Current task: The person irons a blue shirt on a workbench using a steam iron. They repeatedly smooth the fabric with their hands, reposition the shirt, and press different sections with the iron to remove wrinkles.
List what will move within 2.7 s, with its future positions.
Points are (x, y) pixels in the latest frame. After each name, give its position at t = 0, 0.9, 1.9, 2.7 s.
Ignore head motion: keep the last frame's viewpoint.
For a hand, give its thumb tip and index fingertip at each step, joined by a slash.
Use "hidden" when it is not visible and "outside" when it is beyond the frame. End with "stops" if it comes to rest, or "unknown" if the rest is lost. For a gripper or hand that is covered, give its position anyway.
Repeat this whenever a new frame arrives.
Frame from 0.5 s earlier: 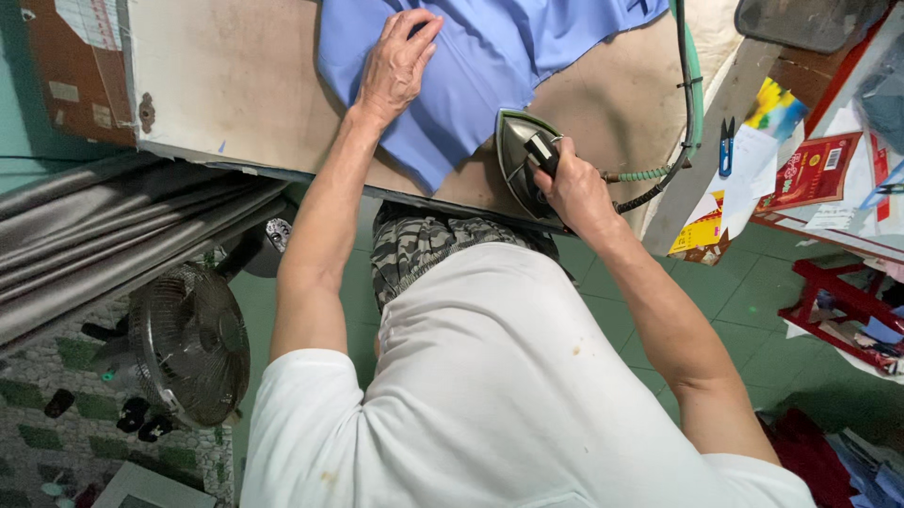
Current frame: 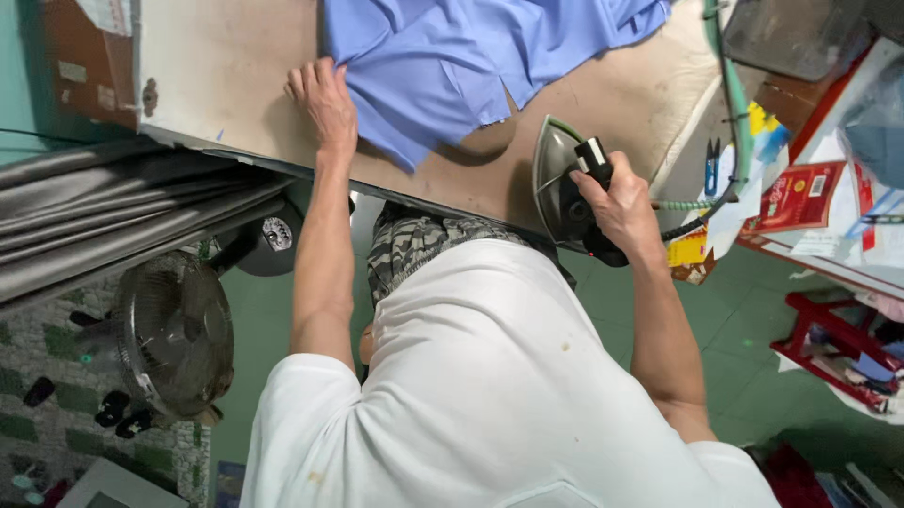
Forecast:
blue shirt: (459, 56) (460, 60) (474, 40) (460, 30)
steam iron with black handle: (576, 186) (540, 137) (598, 159) (612, 169)
left hand: (346, 57)/(333, 62) (477, 133)/(458, 101) (469, 101)/(469, 72) outside
right hand: (579, 180)/(599, 182) (535, 161)/(554, 137) (600, 159)/(626, 159) (521, 63)/(529, 70)

